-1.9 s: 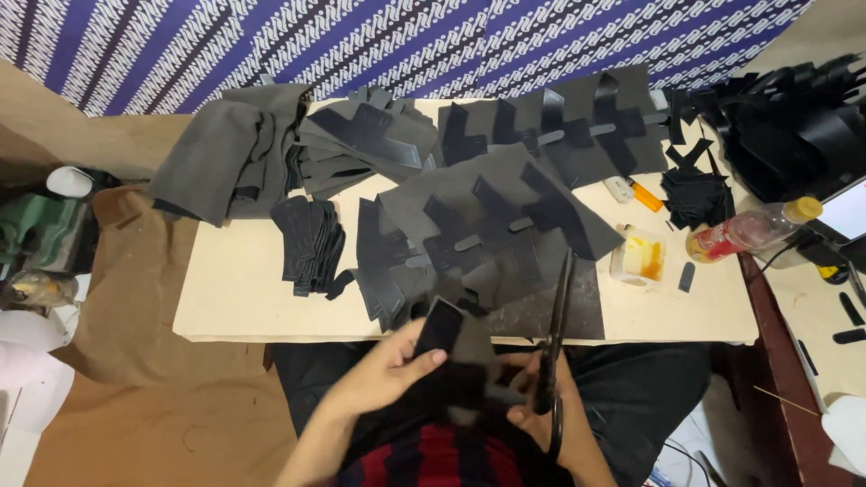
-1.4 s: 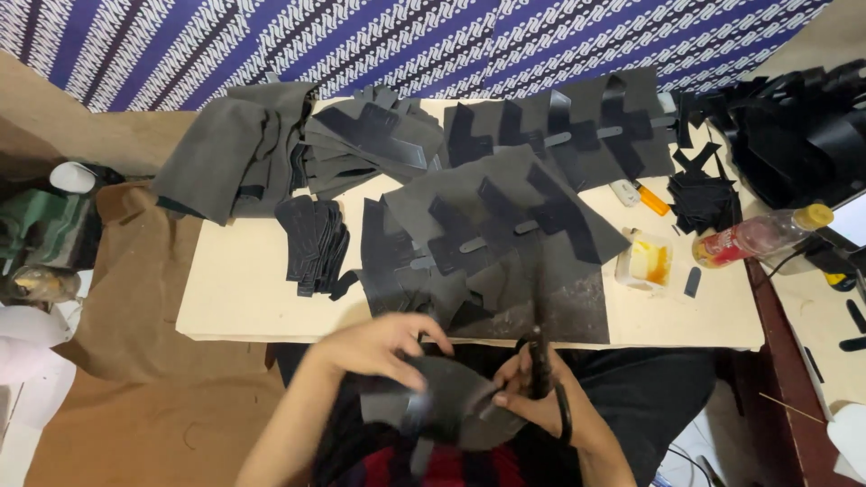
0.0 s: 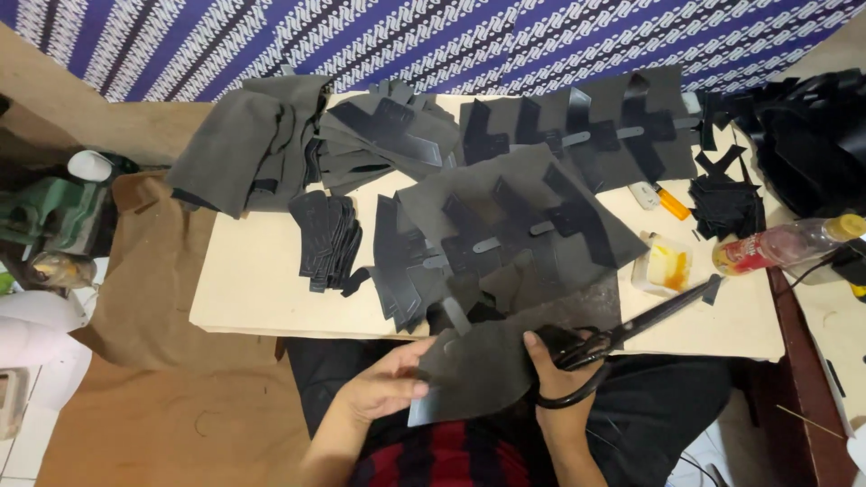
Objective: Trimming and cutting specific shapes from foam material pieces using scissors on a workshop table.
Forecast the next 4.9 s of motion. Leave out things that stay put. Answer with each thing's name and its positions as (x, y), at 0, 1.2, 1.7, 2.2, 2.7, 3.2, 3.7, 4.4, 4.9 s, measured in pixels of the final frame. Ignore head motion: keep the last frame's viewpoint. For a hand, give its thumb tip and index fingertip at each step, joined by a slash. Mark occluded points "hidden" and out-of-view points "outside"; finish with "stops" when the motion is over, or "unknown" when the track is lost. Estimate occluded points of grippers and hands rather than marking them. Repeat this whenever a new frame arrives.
large black scissors: (602, 345) (518, 265) (531, 336) (585, 196) (670, 205) (748, 205) (559, 363) (497, 368) (498, 372)
grey foam sheet with black patches: (517, 230) (517, 230) (517, 230) (516, 228) (552, 218) (559, 231) (504, 241) stops
curved grey foam piece with tab: (474, 372) (429, 250) (414, 242) stops
left hand: (423, 389)/(458, 348) (494, 321)/(479, 283) (475, 363)/(464, 362) (481, 292)/(447, 276) (505, 256)/(492, 263) (452, 230)/(450, 226) (471, 281)/(437, 274) (477, 309)/(469, 291) (476, 311)/(466, 291)
right hand: (533, 332)/(557, 322) (500, 304)/(531, 285) (517, 369)/(544, 339) (579, 223)/(608, 204) (611, 222)/(655, 197) (666, 229)/(719, 214) (571, 363)/(529, 382) (508, 378)/(475, 396) (508, 376)/(483, 414)

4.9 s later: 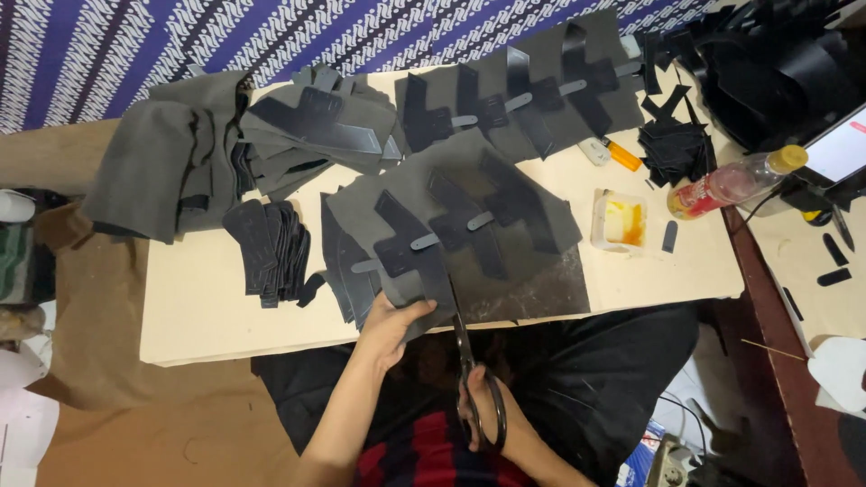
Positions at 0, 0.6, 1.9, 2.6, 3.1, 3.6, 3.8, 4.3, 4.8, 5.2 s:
large black scissors: (467, 360) (465, 335) (464, 303) (460, 269) (444, 254) (431, 243) (421, 239) (430, 206) (573, 294) (523, 364)
grey foam sheet with black patches: (452, 230) (452, 227) (449, 227) (449, 228) (443, 227) (438, 225) (434, 224) (466, 211) stops
curved grey foam piece with tab: hidden hidden hidden hidden hidden hidden hidden (393, 310) (382, 278) (390, 250)
left hand: (436, 302)/(425, 282) (420, 284)/(410, 281) (402, 274)/(370, 288) (402, 276)/(392, 282) (403, 275)/(391, 287) (397, 286)/(397, 283) (395, 289)/(394, 287) (390, 327)/(390, 307) (438, 327)/(454, 300) (423, 255)/(392, 222)
right hand: (476, 363)/(459, 403) (479, 339)/(458, 385) (492, 281)/(468, 344) (471, 249)/(467, 311) (451, 247)/(453, 299) (432, 238)/(452, 288) (420, 246)/(435, 275) (458, 215)/(430, 254) (477, 288)/(501, 279) (513, 376)/(489, 367)

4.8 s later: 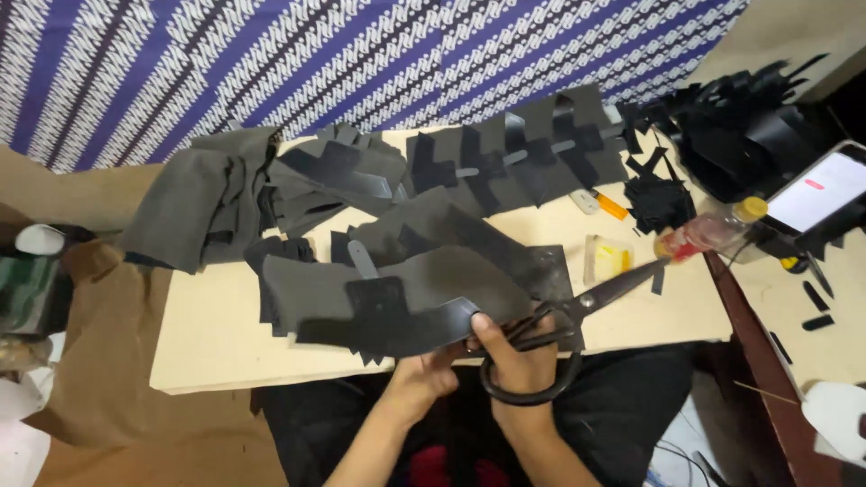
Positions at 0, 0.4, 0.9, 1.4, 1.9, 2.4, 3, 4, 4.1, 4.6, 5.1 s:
large black scissors: (566, 319) (522, 391) (489, 395) (490, 382) (495, 385) (515, 395) (521, 383) (500, 374) (486, 376) (427, 374) (441, 371)
curved grey foam piece with tab: (392, 304) (401, 278) (406, 290) (415, 294) (423, 292) (444, 308) (448, 315) (391, 304) (386, 314) (355, 336) (348, 345)
left hand: (442, 352)/(458, 329) (431, 282)/(403, 254) (451, 310)/(421, 266) (461, 317)/(433, 272) (467, 316)/(439, 269) (492, 335)/(467, 282) (493, 346)/(467, 293) (381, 288)/(391, 275) (377, 291)/(374, 304) (348, 298)/(341, 315) (335, 305)/(329, 318)
right hand: (479, 313)/(500, 306) (512, 402)/(490, 396) (518, 450)/(451, 394) (500, 397)/(482, 406) (475, 423)/(465, 413) (544, 457)/(479, 389) (540, 439)/(492, 340) (495, 393)/(473, 388) (486, 399)/(465, 390) (423, 400)/(406, 376) (436, 362)/(444, 402)

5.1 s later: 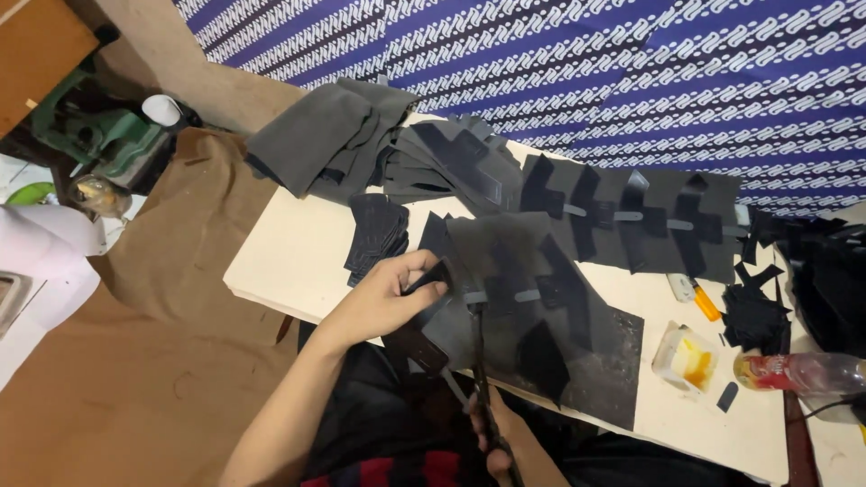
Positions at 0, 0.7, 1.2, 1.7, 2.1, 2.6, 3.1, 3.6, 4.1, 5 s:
large black scissors: (482, 386) (482, 396) (498, 412) (514, 405) (543, 409) (609, 413) (593, 406) (625, 439) (596, 385) (559, 399)
curved grey foam piece with tab: (440, 327) (445, 327) (488, 354) (505, 377) (492, 382) (496, 370) (486, 311) (529, 373) (505, 376) (453, 267)
left hand: (443, 285)/(432, 295) (444, 291)/(437, 300) (489, 330)/(475, 335) (515, 355)/(500, 353) (492, 337)/(510, 336) (448, 323)/(446, 318) (486, 318)/(474, 291) (517, 356)/(489, 323) (487, 356)/(496, 344) (495, 330)/(496, 313)
right hand: (479, 375)/(474, 416) (493, 453)/(480, 443) (499, 393)/(482, 440) (504, 441)/(506, 390) (526, 427)/(508, 408) (538, 432)/(561, 424) (539, 406)/(551, 416) (588, 429)/(588, 443) (551, 403)/(584, 375) (530, 409)/(559, 401)

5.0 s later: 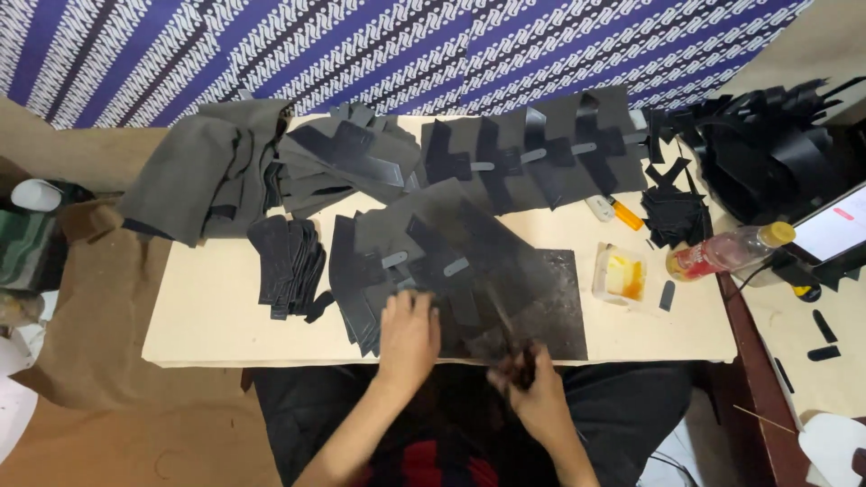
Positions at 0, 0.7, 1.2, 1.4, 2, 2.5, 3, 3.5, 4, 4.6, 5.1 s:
large black scissors: (517, 354) (511, 223) (608, 218) (658, 214) (548, 379) (557, 273) (524, 242) (522, 404) (503, 407) (486, 401) (484, 393)
grey foam sheet with black patches: (463, 257) (457, 255) (497, 251) (508, 259) (479, 249) (481, 255) (469, 262) (470, 270) (468, 281) stops
left hand: (436, 311)/(432, 293) (467, 342)/(463, 317) (437, 307)/(496, 307) (435, 275)/(458, 263) (469, 283)/(434, 287) (460, 265)/(469, 265) (458, 278)/(451, 280) (461, 303)/(454, 292) (472, 330)/(457, 301) (468, 334)/(455, 309) (457, 316)/(449, 304)
right hand: (492, 373)/(518, 356) (503, 251)/(532, 236) (530, 257)/(571, 239) (555, 254)/(606, 234) (536, 393)/(533, 394) (523, 297)/(548, 293) (496, 258)/(520, 257) (522, 412)/(500, 425) (516, 414)/(483, 440) (499, 409)/(470, 445) (502, 400)/(467, 433)

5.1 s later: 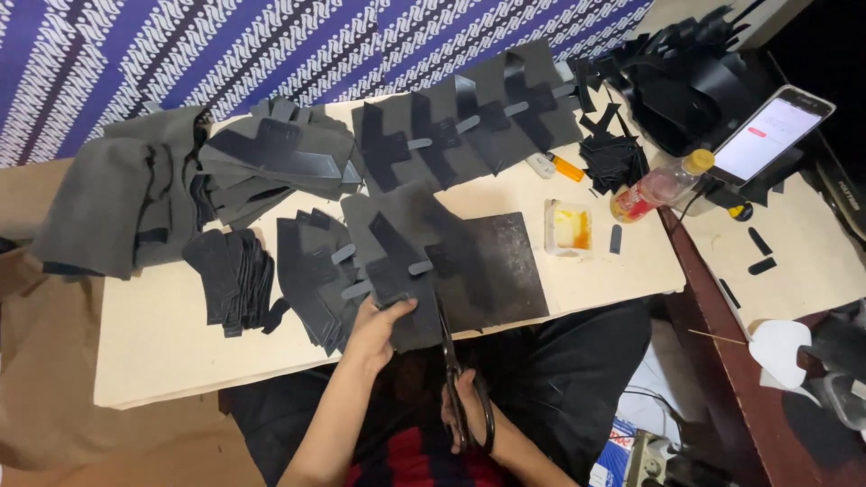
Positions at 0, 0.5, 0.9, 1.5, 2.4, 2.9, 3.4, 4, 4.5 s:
large black scissors: (453, 368) (449, 362) (446, 350) (446, 342) (445, 326) (436, 326) (430, 312) (432, 307) (435, 295)
grey foam sheet with black patches: (417, 260) (410, 256) (407, 261) (409, 261) (398, 259) (385, 265) (387, 280) (384, 294) (389, 309)
left hand: (415, 299)/(406, 288) (403, 269)/(408, 269) (402, 279)/(406, 280) (402, 284)/(409, 282) (390, 289)/(396, 284) (367, 272)/(366, 251) (366, 281)/(370, 254) (374, 296)/(366, 245) (376, 314)/(374, 263)
right hand: (469, 371)/(444, 409) (465, 376)/(442, 407) (470, 356)/(436, 393) (483, 342)/(441, 385) (465, 330)/(436, 360) (457, 337)/(433, 363) (443, 329)/(405, 294) (434, 318)/(407, 271) (435, 306)/(419, 259)

